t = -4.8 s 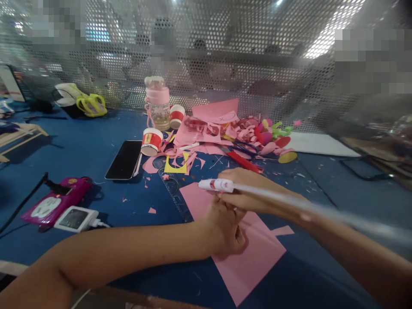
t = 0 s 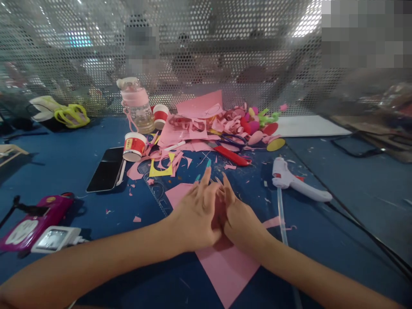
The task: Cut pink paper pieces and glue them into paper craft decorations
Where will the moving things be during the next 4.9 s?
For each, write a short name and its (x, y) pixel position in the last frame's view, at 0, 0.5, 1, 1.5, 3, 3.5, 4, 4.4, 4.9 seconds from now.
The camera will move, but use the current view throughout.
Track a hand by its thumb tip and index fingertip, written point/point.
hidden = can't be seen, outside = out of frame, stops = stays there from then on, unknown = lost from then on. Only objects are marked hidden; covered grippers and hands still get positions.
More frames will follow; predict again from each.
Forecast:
white hot glue gun: (293, 180) (293, 180) (293, 180) (293, 180) hidden (239, 203) (229, 200) (233, 202) (250, 202)
pink paper sheet with rolled corner: (222, 240) (219, 235) stops
left hand: (215, 219)/(223, 191) (201, 209)/(193, 177) (201, 209)/(196, 177) stops
right hand: (224, 214)/(207, 186) (227, 210)/(224, 171) (227, 211)/(223, 171) (226, 212)/(217, 175) unknown

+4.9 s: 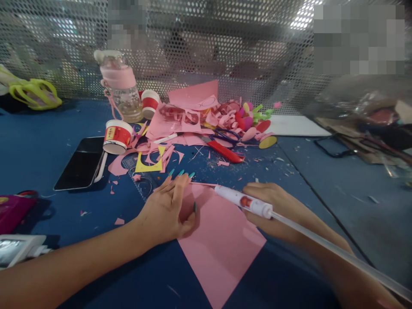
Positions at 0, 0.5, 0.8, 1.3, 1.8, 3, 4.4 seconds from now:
white hot glue gun: (246, 202) (282, 176) (269, 169) (277, 174) stops
right hand: (248, 206)/(255, 211) (281, 186)/(284, 184) (275, 179)/(275, 161) (224, 206)/(214, 166) (223, 205)/(214, 167) (221, 206)/(207, 168) (221, 206)/(205, 171)

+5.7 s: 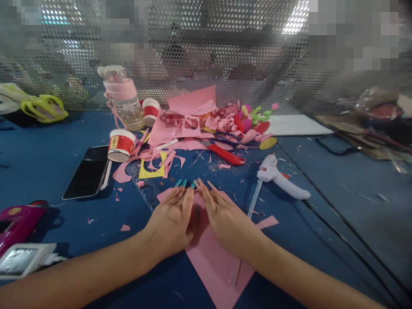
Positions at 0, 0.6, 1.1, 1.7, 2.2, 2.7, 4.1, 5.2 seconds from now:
white hot glue gun: (277, 176) (277, 176) (277, 176) (277, 176) (277, 176) hidden (286, 176) (286, 176)
right hand: (216, 212)/(197, 184) (220, 213)/(208, 177) (221, 212)/(213, 175) (217, 213)/(210, 177) (231, 179)/(234, 171) unknown

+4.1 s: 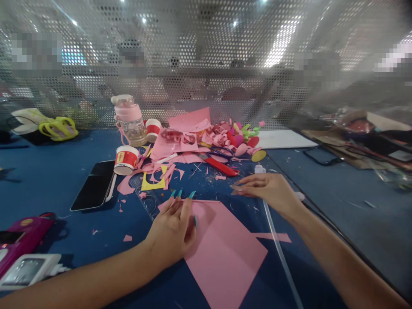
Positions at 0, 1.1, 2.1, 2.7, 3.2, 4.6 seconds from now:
left hand: (191, 220)/(194, 201) (191, 223)/(193, 199) (190, 226)/(197, 197) (190, 226)/(192, 195) (188, 225)/(189, 192) (198, 245)/(214, 219)
right hand: (237, 189)/(237, 186) (208, 216)/(203, 184) (207, 227)/(200, 194) (206, 226)/(203, 194) (206, 224)/(205, 193) (211, 206)/(212, 192)

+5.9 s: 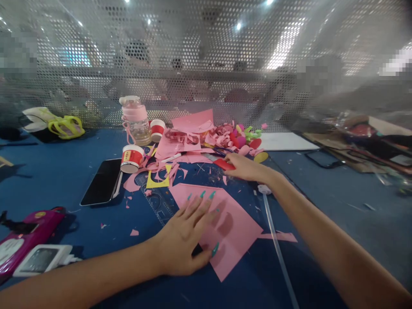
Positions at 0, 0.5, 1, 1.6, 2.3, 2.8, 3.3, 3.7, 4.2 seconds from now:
red utility knife: (221, 163) (226, 162) (227, 154) (218, 183) (217, 185) (217, 185) (217, 185) (218, 185) (222, 185)
left hand: (212, 250)/(220, 212) (218, 267)/(222, 216) (219, 265)/(222, 214) (217, 267)/(225, 219) unknown
right hand: (226, 170)/(224, 164) (235, 171)/(223, 158) (230, 165)/(230, 156) (217, 189)/(207, 184) (217, 191)/(206, 185) (215, 191)/(204, 186) (216, 190)/(204, 185) (216, 190)/(204, 185) (219, 191)/(208, 185)

